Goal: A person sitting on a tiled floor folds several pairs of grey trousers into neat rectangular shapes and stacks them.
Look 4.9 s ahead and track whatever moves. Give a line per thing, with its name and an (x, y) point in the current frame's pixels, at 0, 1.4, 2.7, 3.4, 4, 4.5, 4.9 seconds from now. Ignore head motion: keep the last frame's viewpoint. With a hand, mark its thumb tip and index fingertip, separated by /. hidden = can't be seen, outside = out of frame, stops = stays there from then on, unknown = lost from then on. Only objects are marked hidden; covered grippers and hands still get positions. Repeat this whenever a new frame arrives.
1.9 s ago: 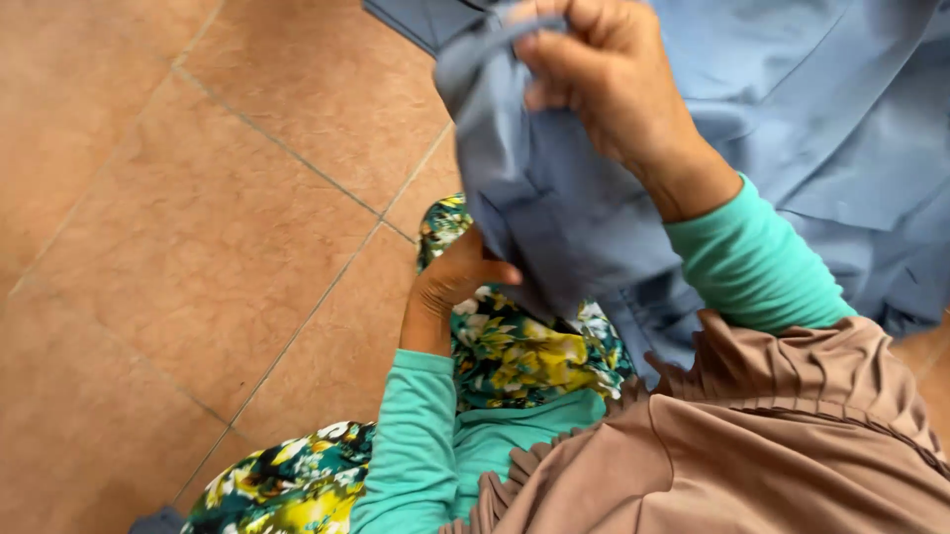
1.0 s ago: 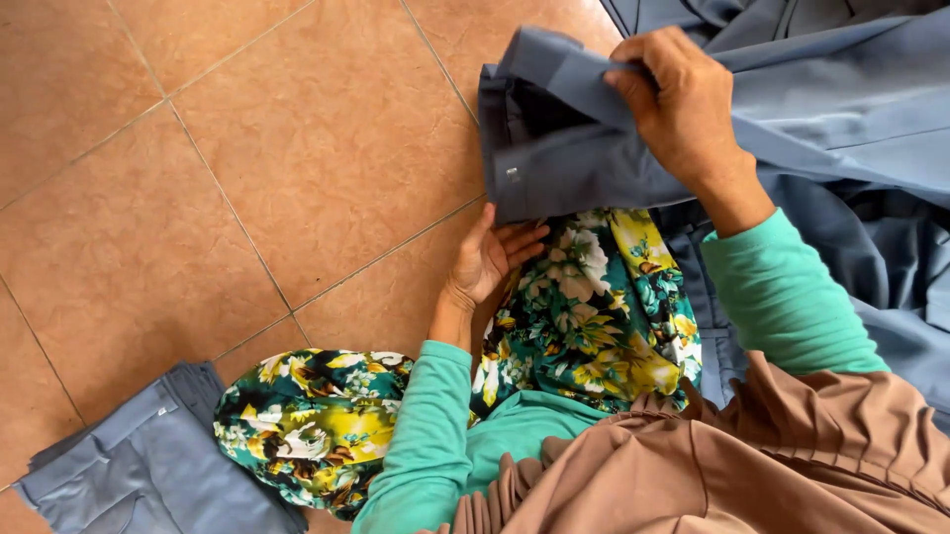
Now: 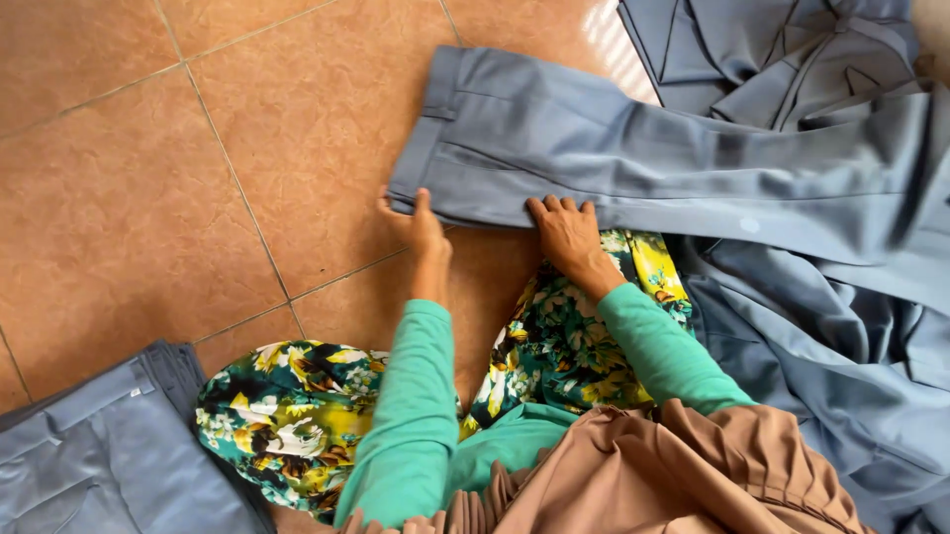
grey-blue trousers: (668, 166) (332, 197) (178, 158) (279, 214) (287, 217) (297, 218) (393, 199)
left hand: (425, 185)/(381, 188) (253, 257)/(275, 270) (102, 198)/(141, 178) (297, 281)/(251, 287) (359, 269)/(346, 251) (368, 273)/(356, 254) (478, 238)/(462, 218)
right hand: (544, 221)/(530, 203) (450, 244)/(441, 240) (515, 83)/(519, 81) (535, 197)/(550, 182) (535, 212)/(553, 192) (520, 197)/(534, 186) (662, 139)/(656, 116)

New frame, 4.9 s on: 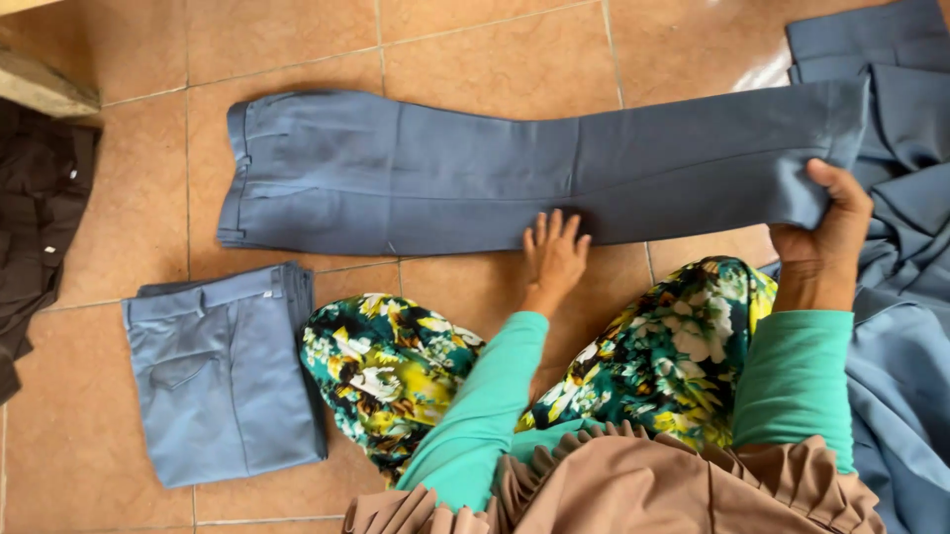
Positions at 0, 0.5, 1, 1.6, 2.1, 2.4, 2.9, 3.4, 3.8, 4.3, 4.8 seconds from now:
grey-blue trousers: (527, 175) (482, 178) (462, 180) (531, 182) (515, 199) (510, 203) (510, 205) (471, 226) (493, 194) (540, 217) (554, 212)
left hand: (585, 237)/(574, 215) (525, 202)/(544, 196) (468, 215)/(449, 194) (547, 262)/(545, 235) (426, 215)/(440, 223) (439, 239)/(429, 230) (463, 265)/(427, 258) (421, 260)/(427, 248) (518, 185)/(498, 152) (468, 272)/(469, 267) (463, 209)/(460, 215)
right hand: (813, 170)/(810, 150) (599, 154)/(615, 140) (616, 215)/(644, 189) (670, 168)/(671, 147) (488, 239)/(484, 208) (552, 263)/(558, 228) (551, 292)/(564, 234) (544, 301)/(527, 254) (540, 270)/(546, 261) (613, 267)/(633, 247) (507, 293)/(525, 285)

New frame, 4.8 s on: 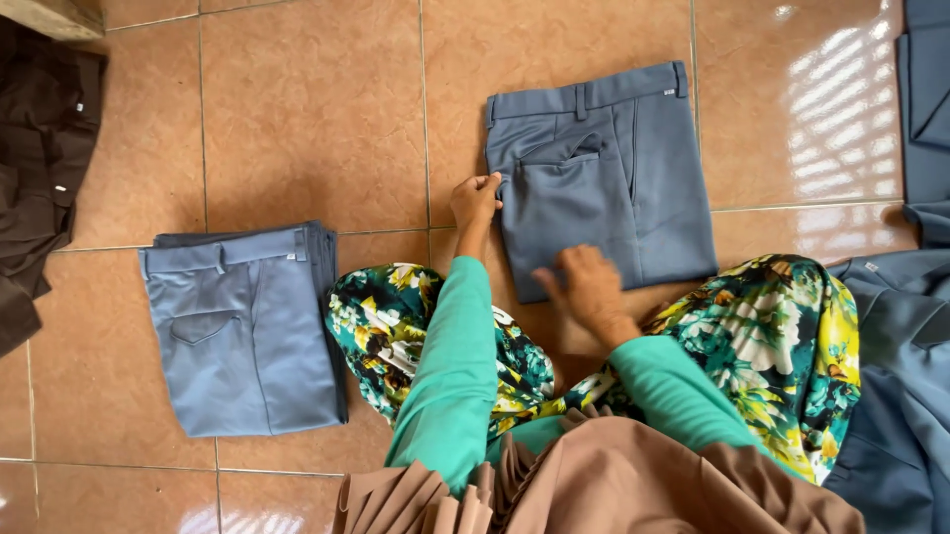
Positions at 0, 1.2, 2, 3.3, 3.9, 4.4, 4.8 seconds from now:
grey-blue trousers: (601, 185) (599, 188) (591, 184) (443, 174) (301, 337) (301, 338) (284, 350)
left hand: (498, 177)/(493, 182) (556, 126)/(561, 126) (612, 242)/(611, 247) (313, 331)/(306, 311) (298, 440)/(277, 448) (308, 443)/(282, 463) (258, 369)/(212, 368)
right hand: (545, 274)/(564, 267) (522, 307)/(529, 292) (683, 221)/(712, 196) (450, 108)/(455, 88) (286, 300)/(306, 266) (293, 300)/(308, 262) (265, 328)/(233, 305)

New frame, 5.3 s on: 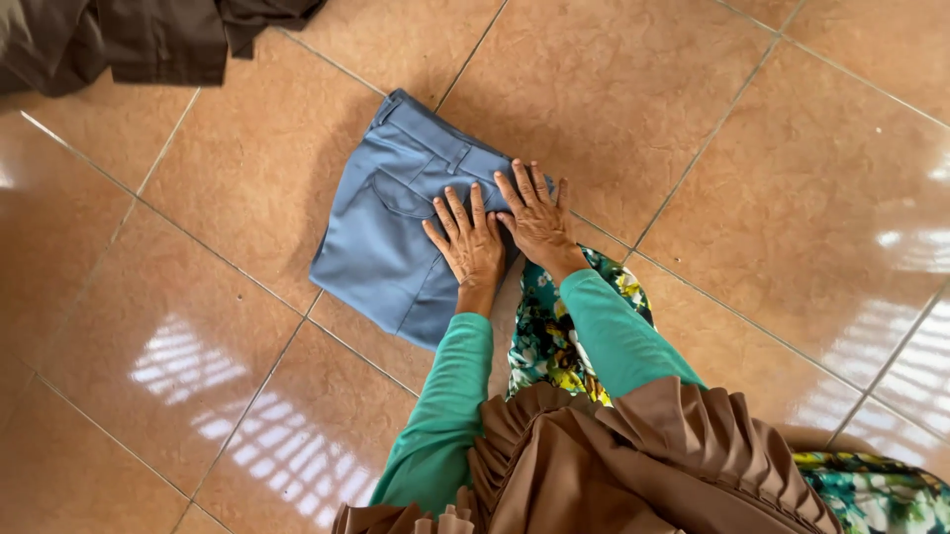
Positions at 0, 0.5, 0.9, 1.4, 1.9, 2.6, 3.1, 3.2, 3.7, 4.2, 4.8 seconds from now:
left hand: (494, 215)/(474, 185) (605, 205)/(599, 170) (716, 244)/(716, 207) (925, 419)/outside outside outside outside outside outside outside outside/(938, 419)
right hand: (503, 213)/(499, 173) (617, 210)/(635, 176) (736, 260)/(766, 232) (932, 442)/outside outside outside unknown

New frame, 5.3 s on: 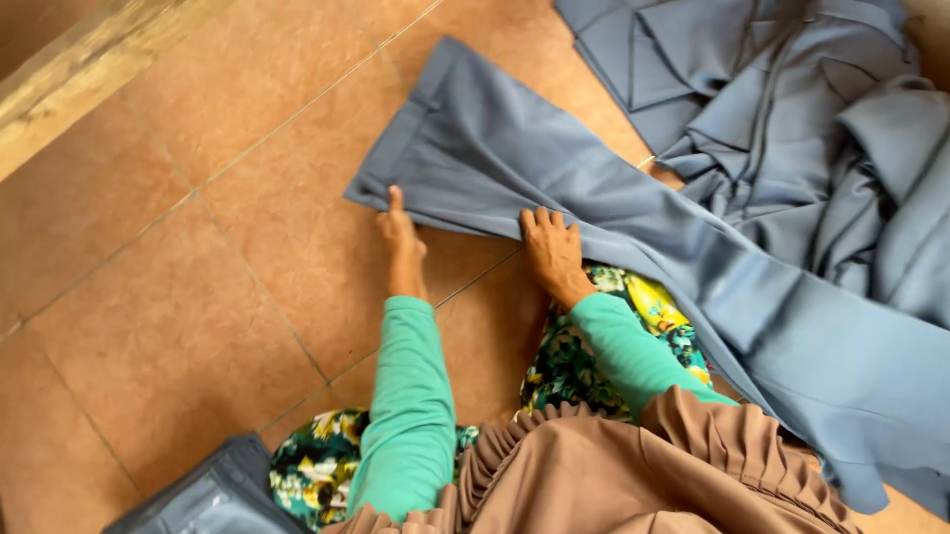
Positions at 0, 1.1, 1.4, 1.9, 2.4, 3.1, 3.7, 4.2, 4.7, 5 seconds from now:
grey-blue trousers: (653, 237) (414, 255) (366, 276) (299, 322) (273, 329) (283, 314) (301, 320) (289, 344) (291, 332) (293, 332)
left hand: (394, 181)/(396, 202) (344, 303)/(375, 307) (243, 354)/(280, 344) (320, 342)/(346, 349) (258, 343)/(282, 342) (286, 346)/(293, 361) (322, 363)/(315, 374) (274, 362)/(296, 366) (305, 357)/(319, 359) (320, 357)/(324, 364)
right hand: (533, 238)/(527, 218) (434, 301)/(426, 299) (474, 296)/(467, 294) (436, 320)/(427, 317) (481, 292)/(467, 279) (514, 290)/(494, 272) (501, 227)/(520, 207) (509, 247)/(522, 236) (534, 282)/(545, 251) (520, 271)/(553, 245)

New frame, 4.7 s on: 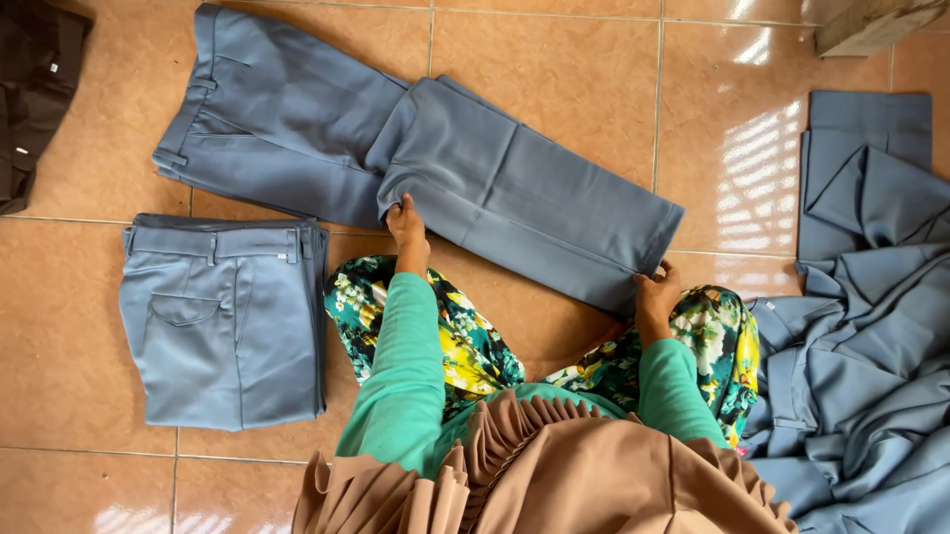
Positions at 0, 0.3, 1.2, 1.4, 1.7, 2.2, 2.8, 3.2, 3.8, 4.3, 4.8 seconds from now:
grey-blue trousers: (423, 160) (416, 162) (554, 212) (606, 207) (587, 188) (491, 177) (580, 187) (549, 192) (538, 195) (489, 213) (549, 187)
left hand: (406, 191)/(407, 202) (414, 200)/(403, 210) (538, 199)/(541, 187) (594, 213)/(597, 202) (554, 205)/(562, 202) (495, 223)/(483, 194) (588, 249)/(584, 226) (472, 210)/(471, 226) (485, 252)/(454, 240) (472, 235)/(456, 213) (555, 260)/(544, 288)
right hand: (637, 277)/(662, 260) (623, 261)/(662, 262) (850, 251)/(862, 239) outside/(944, 234) (810, 168)/(856, 131) (645, 230)/(673, 210) (719, 189)/(720, 160) (526, 238)/(536, 204) (552, 293)/(571, 236) (541, 296)/(533, 264) (563, 279)/(570, 267)

